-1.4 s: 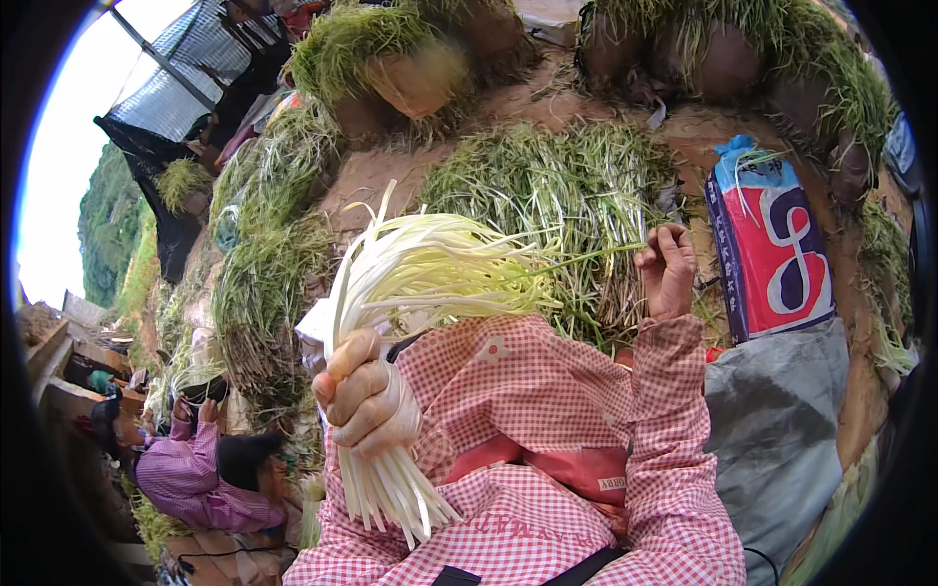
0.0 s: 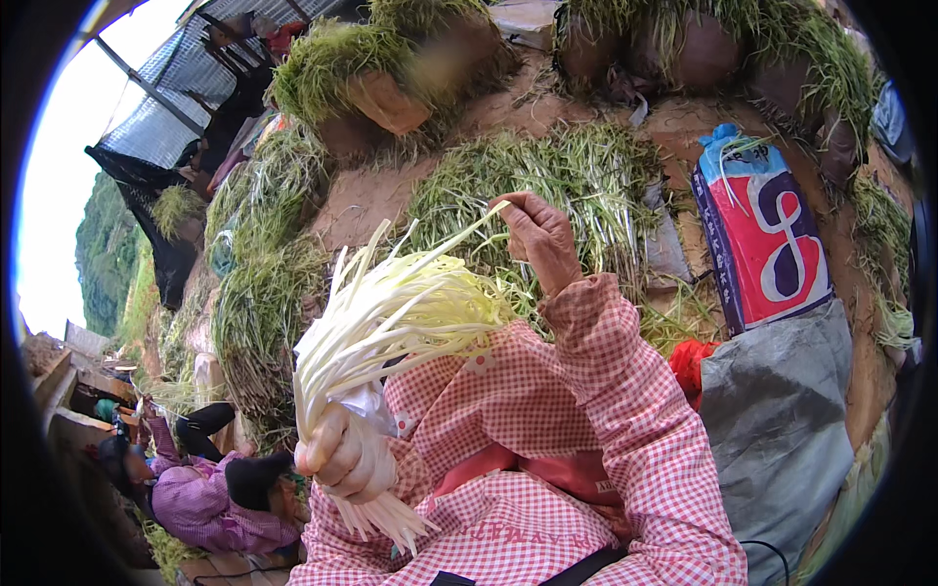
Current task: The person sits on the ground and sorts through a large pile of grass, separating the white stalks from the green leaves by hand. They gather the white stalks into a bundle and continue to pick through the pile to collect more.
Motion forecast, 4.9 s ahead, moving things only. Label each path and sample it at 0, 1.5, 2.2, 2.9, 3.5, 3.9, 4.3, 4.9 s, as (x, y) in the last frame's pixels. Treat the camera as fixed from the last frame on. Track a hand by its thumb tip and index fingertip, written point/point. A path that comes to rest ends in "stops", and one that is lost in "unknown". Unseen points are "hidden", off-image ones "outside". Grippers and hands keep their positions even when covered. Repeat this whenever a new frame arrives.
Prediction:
bundle of pale yellow-white stalks: (359, 337) (353, 354) (359, 357) (334, 342) (322, 338) (322, 335) (314, 337) (314, 318)
left hand: (290, 467)/(304, 468) (294, 502)/(307, 507) (318, 495)/(326, 494) (282, 477)/(292, 481) (275, 477)/(285, 476) (268, 468)/(276, 468) (263, 455)/(269, 444) (254, 416)/(262, 414)
right hand: (502, 211)/(493, 209) (453, 316)/(453, 293) (479, 271)/(488, 270) (514, 309)/(513, 295) (564, 273)/(559, 263) (486, 328)/(484, 301) (515, 298)/(516, 294) (586, 254)/(585, 246)

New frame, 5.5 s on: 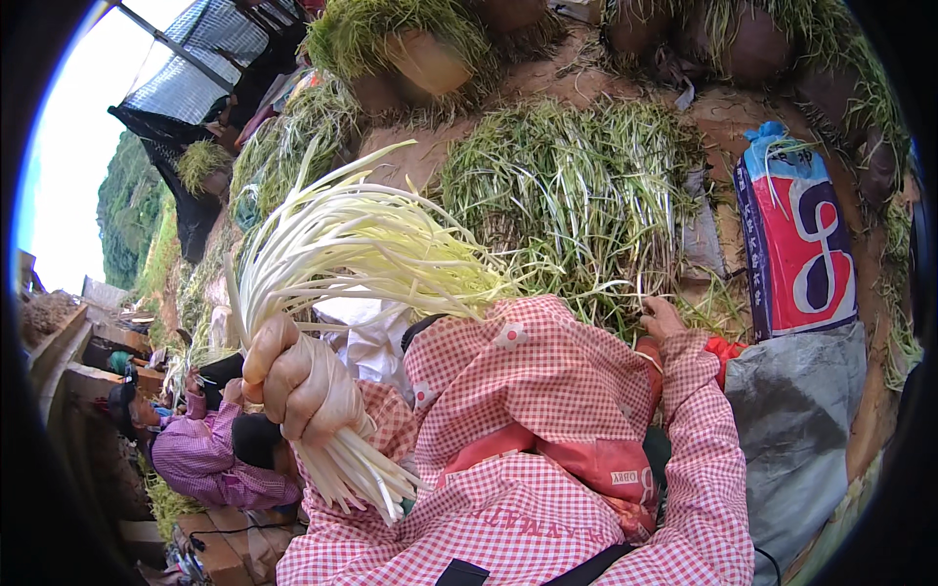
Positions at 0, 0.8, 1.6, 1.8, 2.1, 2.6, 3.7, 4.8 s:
bundle of pale yellow-white stalks: (319, 256) (358, 272) (353, 203) (357, 146) (360, 132) (318, 150) (335, 154) (357, 195)
left hand: (245, 389)/(253, 380) (285, 382)/(297, 373) (263, 259)/(279, 272) (240, 201)/(250, 196) (227, 149)/(232, 143) (216, 148)/(224, 146) (210, 173)/(214, 160) (268, 229)/(271, 220)
right hand: (647, 312)/(648, 299) (569, 244)/(567, 248) (449, 305)/(432, 283) (469, 242)/(456, 222) (584, 276)/(568, 265) (625, 321)/(627, 310) (601, 299)/(595, 294) (484, 235)/(486, 229)

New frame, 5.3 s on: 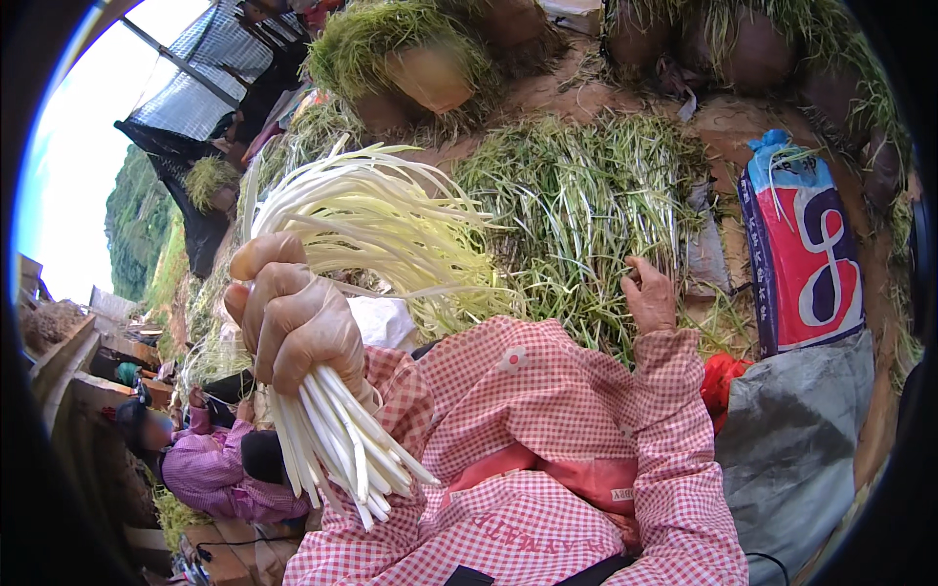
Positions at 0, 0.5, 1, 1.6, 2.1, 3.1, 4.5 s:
bundle of pale yellow-white stalks: (322, 227) (370, 239) (393, 235) (371, 225) (446, 295) (512, 377) (495, 419)
left hand: (230, 284)/(233, 275) (284, 297)/(288, 291) (313, 307)/(319, 305) (273, 301)/(279, 300) (449, 408)/(492, 379) (452, 504)/(463, 476) (406, 540)/(424, 510)
right hand: (627, 276)/(633, 260) (499, 273)/(497, 252) (491, 260)/(498, 240) (595, 254)/(599, 260) (504, 409)/(463, 366) (553, 369)/(501, 346) (609, 348)/(616, 333)

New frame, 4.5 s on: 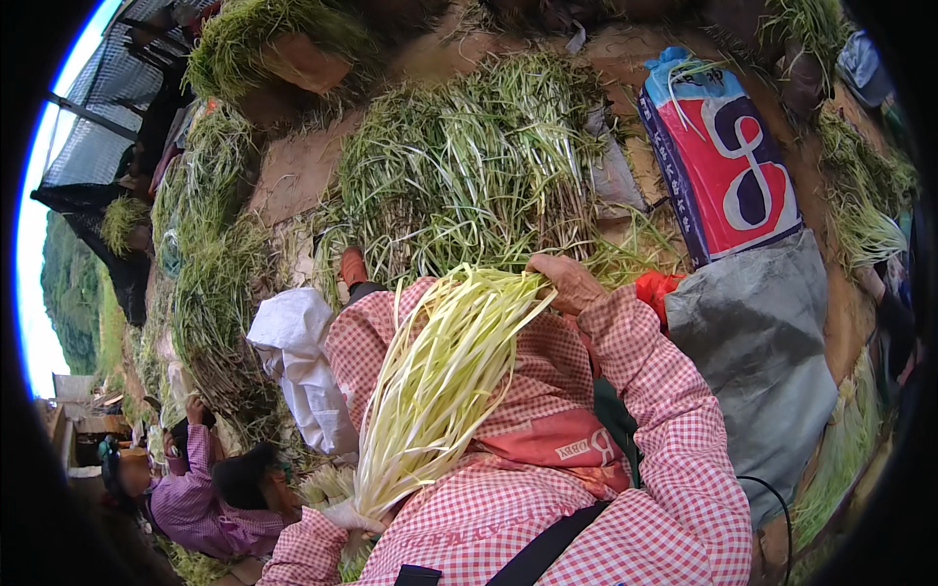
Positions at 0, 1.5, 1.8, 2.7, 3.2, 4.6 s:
bundle of pale yellow-white stalks: (432, 388) (467, 403) (474, 401) (154, 301) (221, 318) (277, 332)
left hand: (386, 532)/(394, 497) (402, 506)/(402, 485) (406, 500)/(405, 481) (173, 367)/(181, 359) (236, 392)/(246, 382) (302, 395)/(317, 368)
right hand: (522, 290)/(526, 274) (485, 282)/(492, 292) (516, 283)/(523, 282) (393, 301)/(403, 284) (325, 439)/(328, 431) (625, 231)/(607, 230)

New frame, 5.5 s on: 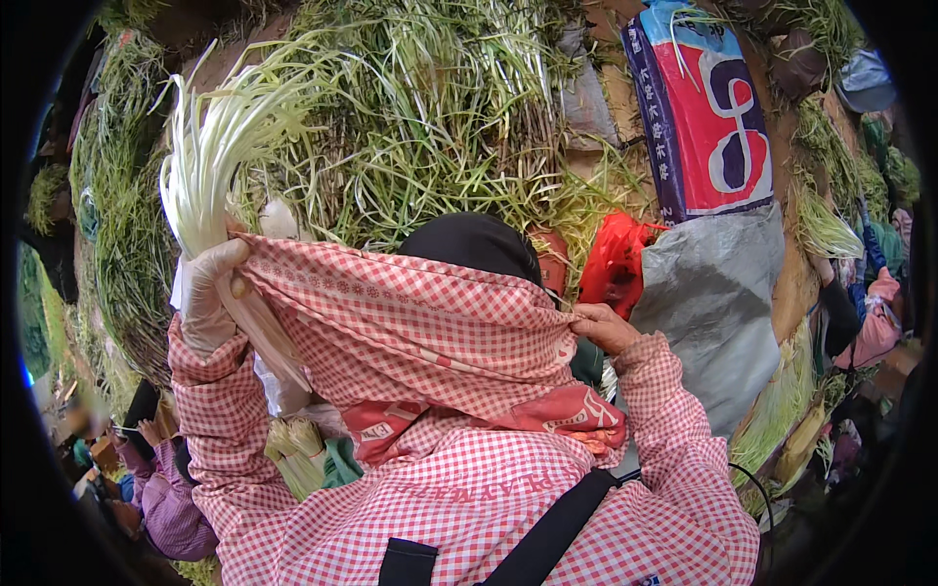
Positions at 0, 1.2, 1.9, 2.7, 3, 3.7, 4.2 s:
bundle of pale yellow-white stalks: (205, 190) (136, 337) (81, 270) (390, 368) (391, 347) stops
left hand: (236, 250)/(235, 229) (114, 346)/(119, 318) (88, 314)/(110, 217) (363, 492)/(362, 461) (368, 479)/(364, 460) (382, 476)/(375, 454) (383, 476)/(378, 457)
right hand: (567, 329)/(554, 327) (562, 220)/(572, 211) (380, 307)/(382, 289) (509, 308)/(445, 287) (584, 222)/(575, 208) (536, 232)/(548, 237) (518, 194)/(527, 198)

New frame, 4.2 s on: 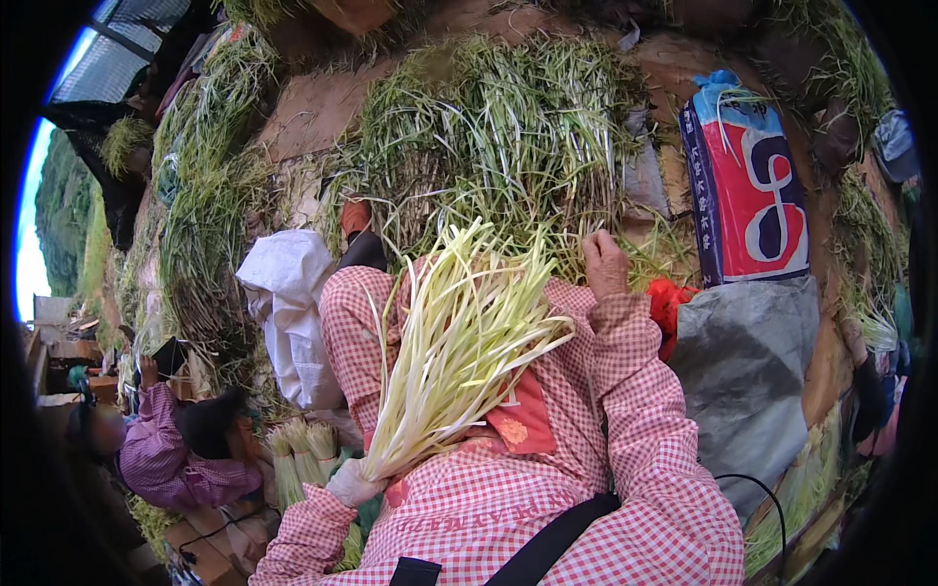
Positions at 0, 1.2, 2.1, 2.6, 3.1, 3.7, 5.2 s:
right hand: (576, 244)/(583, 249) (547, 280)/(551, 281) (599, 280)/(591, 270) (486, 308)/(485, 295) (471, 269)/(478, 258) (506, 339)/(509, 328) (529, 337)/(545, 334)

